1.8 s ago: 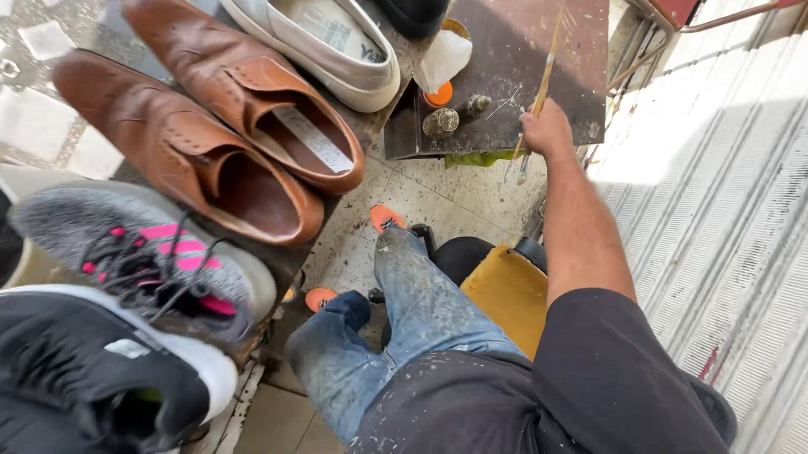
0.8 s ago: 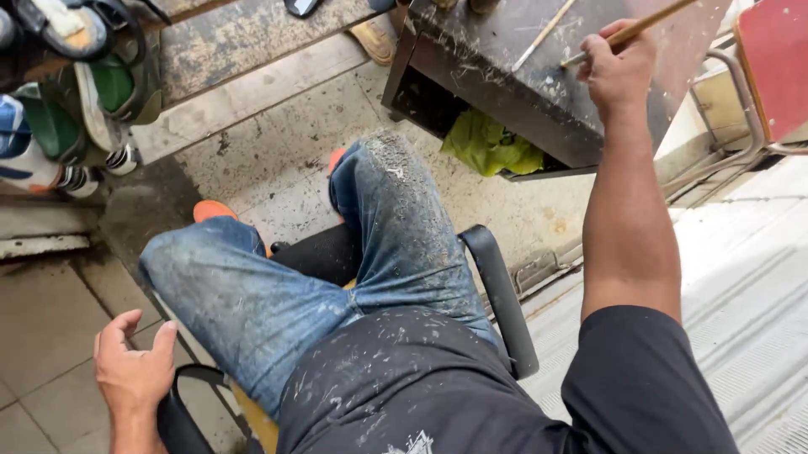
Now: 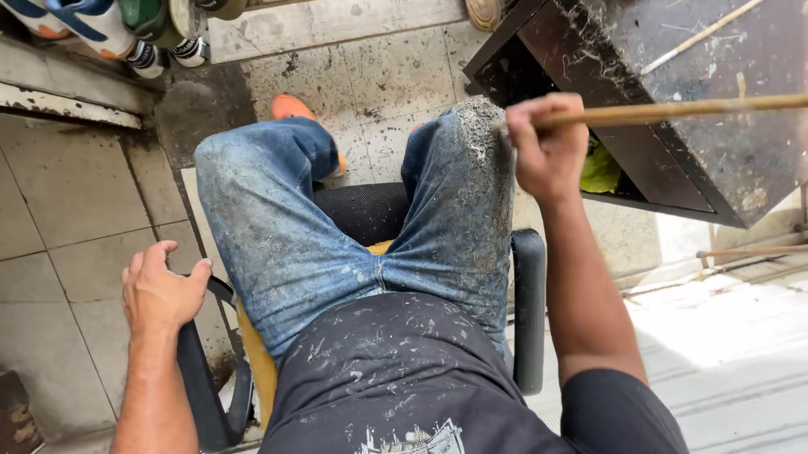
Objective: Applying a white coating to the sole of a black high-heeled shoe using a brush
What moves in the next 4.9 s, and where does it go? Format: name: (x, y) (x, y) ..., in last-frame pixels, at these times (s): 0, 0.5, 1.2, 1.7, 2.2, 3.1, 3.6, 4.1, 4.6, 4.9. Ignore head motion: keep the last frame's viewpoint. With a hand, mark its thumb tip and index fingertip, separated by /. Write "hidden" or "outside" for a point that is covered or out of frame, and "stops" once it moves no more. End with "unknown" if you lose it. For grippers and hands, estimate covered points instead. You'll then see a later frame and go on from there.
long wide paintbrush with wooden handle: (663, 111) (621, 108) (607, 158) (659, 223) (595, 156) (573, 203) (547, 350) (635, 105) (648, 164) (619, 249)
right hand: (514, 113)/(533, 112) (509, 109)/(523, 108) (499, 109)/(512, 105) (528, 199)/(552, 198) (503, 106)/(506, 103) (511, 133)/(506, 139) (506, 243)/(497, 251) (531, 92)/(547, 93) (535, 129)/(552, 134) (511, 219)/(524, 220)

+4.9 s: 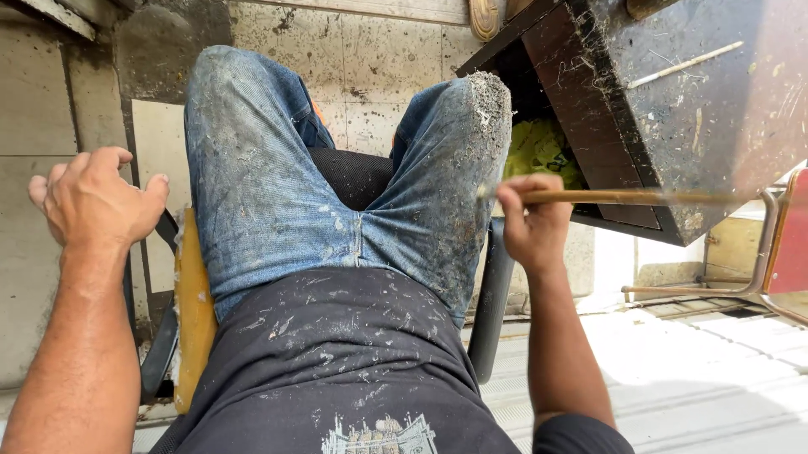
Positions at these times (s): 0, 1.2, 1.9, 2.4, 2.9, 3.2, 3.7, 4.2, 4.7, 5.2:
long wide paintbrush with wooden handle: (619, 197) (683, 169) (742, 79) stops
small thin paintbrush with wooden handle: (686, 64) (686, 64) (689, 57) (629, 101) (625, 86) (631, 85) (613, 114) (613, 76) (606, 93) (591, 120)
left hand: (161, 182)/(128, 164) (162, 179)/(126, 158) (189, 167)/(151, 137) (437, 164)/(430, 100) (473, 204)/(472, 110) (467, 205)/(456, 113) (455, 196)/(435, 114) (425, 203)/(402, 145) (422, 199)/(394, 152) (422, 200)/(395, 165)
right hand: (501, 186)/(514, 187) (526, 193)/(539, 188) (655, 52)/(686, 66) (565, 121)/(573, 119) (541, 96)/(558, 96) (539, 88)/(560, 89) (520, 111)/(536, 115) (533, 84)/(547, 89) (526, 88)/(542, 92) (506, 135)/(528, 136)

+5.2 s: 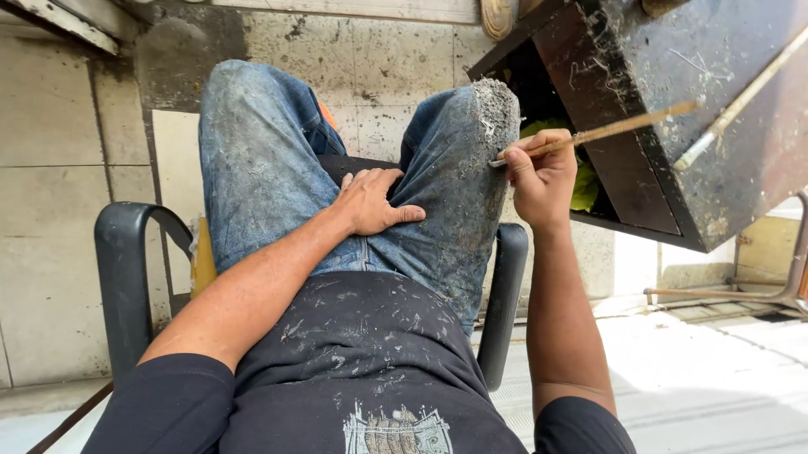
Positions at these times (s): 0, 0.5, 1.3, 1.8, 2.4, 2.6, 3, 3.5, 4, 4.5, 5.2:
small thin paintbrush with wooden handle: (593, 134) (585, 104) (553, 117) (585, 171) (568, 201) (541, 148) (591, 242) (562, 243) (535, 257) (529, 257) (546, 159)
left hand: (426, 211)/(400, 175) (425, 211)/(399, 177) (426, 210)/(399, 180) (425, 210)/(399, 180) (425, 210)/(399, 181) (421, 208)/(395, 179) (419, 212)/(406, 172) (483, 194)/(492, 188) (451, 182)/(469, 196) (444, 186)/(459, 197) (435, 172)/(438, 134)
right hand: (509, 146)/(531, 147) (540, 83)/(551, 95) (516, 96)/(513, 89) (549, 139)/(546, 136) (527, 156)/(519, 168) (518, 119)/(510, 122) (521, 222)/(524, 228) (507, 222)/(519, 225) (481, 222)/(491, 231) (468, 219)/(477, 228) (521, 119)/(515, 128)

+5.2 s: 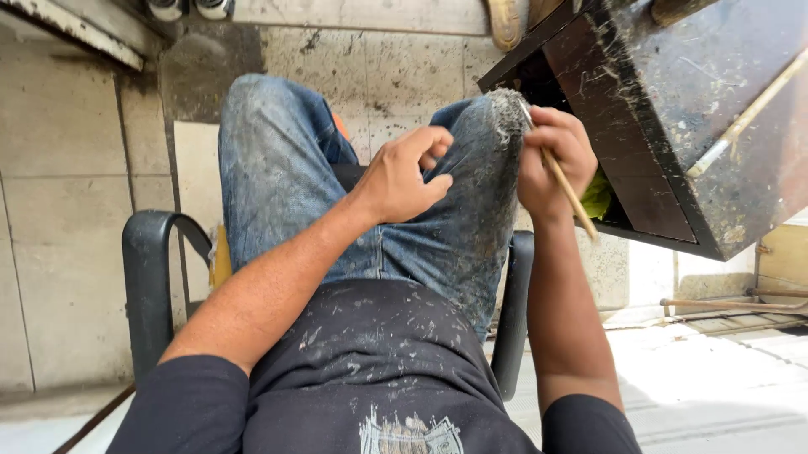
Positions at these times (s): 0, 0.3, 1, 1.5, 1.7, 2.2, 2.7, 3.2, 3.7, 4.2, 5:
small thin paintbrush with wooden handle: (555, 168) (543, 233) (550, 215) (547, 230) (537, 144) (527, 160) (535, 181) (523, 138) (536, 286) (477, 297) (479, 306)
left hand: (446, 181)/(449, 144) (385, 185)/(384, 161) (370, 190)/(369, 171) (370, 191)/(369, 170) (369, 191)/(368, 171) (367, 197)/(366, 177) (368, 198)/(368, 180) (369, 199)/(370, 181) (448, 205)/(454, 187) (445, 200)/(456, 201) (430, 218)/(446, 190)
right hand: (530, 129)/(525, 138) (516, 182)/(511, 195) (522, 188)/(515, 204) (526, 180)/(528, 190) (509, 110)/(514, 116) (507, 124)/(507, 135) (505, 144)/(504, 153) (497, 116)/(493, 122) (488, 235)/(491, 263) (452, 263)/(454, 270) (450, 260)/(444, 278)

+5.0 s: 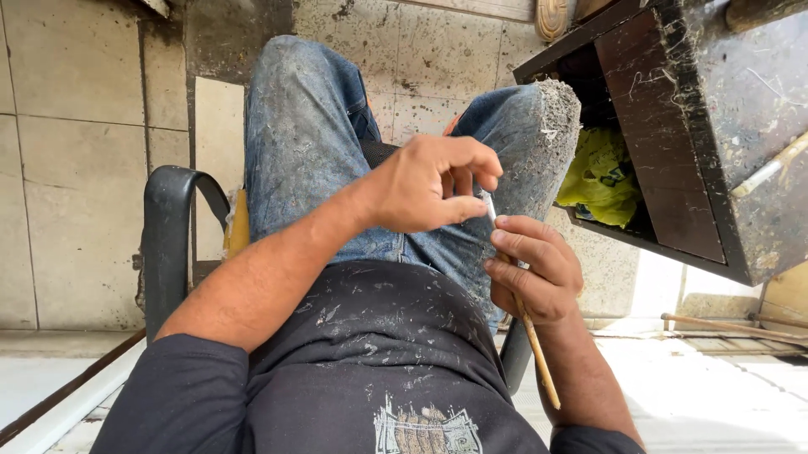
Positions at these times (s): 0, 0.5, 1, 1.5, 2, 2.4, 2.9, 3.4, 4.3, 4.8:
small thin paintbrush with wooden handle: (519, 303) (487, 297) (596, 253) (603, 219) (581, 179) (553, 158) (585, 134) (551, 120) (560, 109) (542, 105)
left hand: (478, 206)/(499, 177) (464, 188)/(474, 186) (421, 140)/(449, 126) (477, 214)/(504, 189) (479, 198)/(474, 180) (477, 175)/(465, 178) (472, 175)/(464, 188) (460, 185)/(441, 194) (462, 169)/(459, 184) (458, 171)/(438, 188)
right hand: (494, 251)/(483, 269) (464, 252)/(467, 260) (536, 227)/(551, 235) (523, 227)/(544, 222) (531, 200)/(550, 187) (532, 161)/(536, 156) (524, 156)/(539, 147) (510, 138)/(522, 129) (507, 134)/(523, 123) (500, 131)/(512, 121)

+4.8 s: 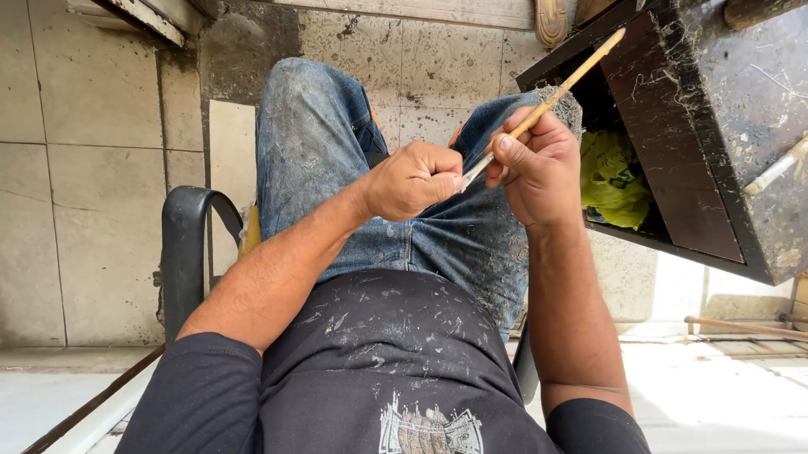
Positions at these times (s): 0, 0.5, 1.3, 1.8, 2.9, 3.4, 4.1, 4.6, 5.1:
small thin paintbrush with wooden handle: (540, 110) (567, 100) (579, 176) (525, 236) (548, 253) (561, 241) (619, 232) (605, 204) (674, 109)
left hand: (460, 178)/(441, 196) (453, 240)/(430, 252) (468, 161)/(457, 159) (451, 149)/(434, 165) (484, 174)/(489, 176) (476, 169)/(475, 172) (439, 137)/(447, 133) (477, 166)/(480, 143) (418, 174)/(415, 158)
right hand: (500, 137)/(512, 127) (526, 105)/(537, 104) (505, 150)/(529, 162) (473, 186)/(490, 202) (509, 207)/(535, 224) (527, 198)/(545, 217) (582, 202)/(603, 212) (540, 176)/(571, 182) (588, 110)/(598, 112)

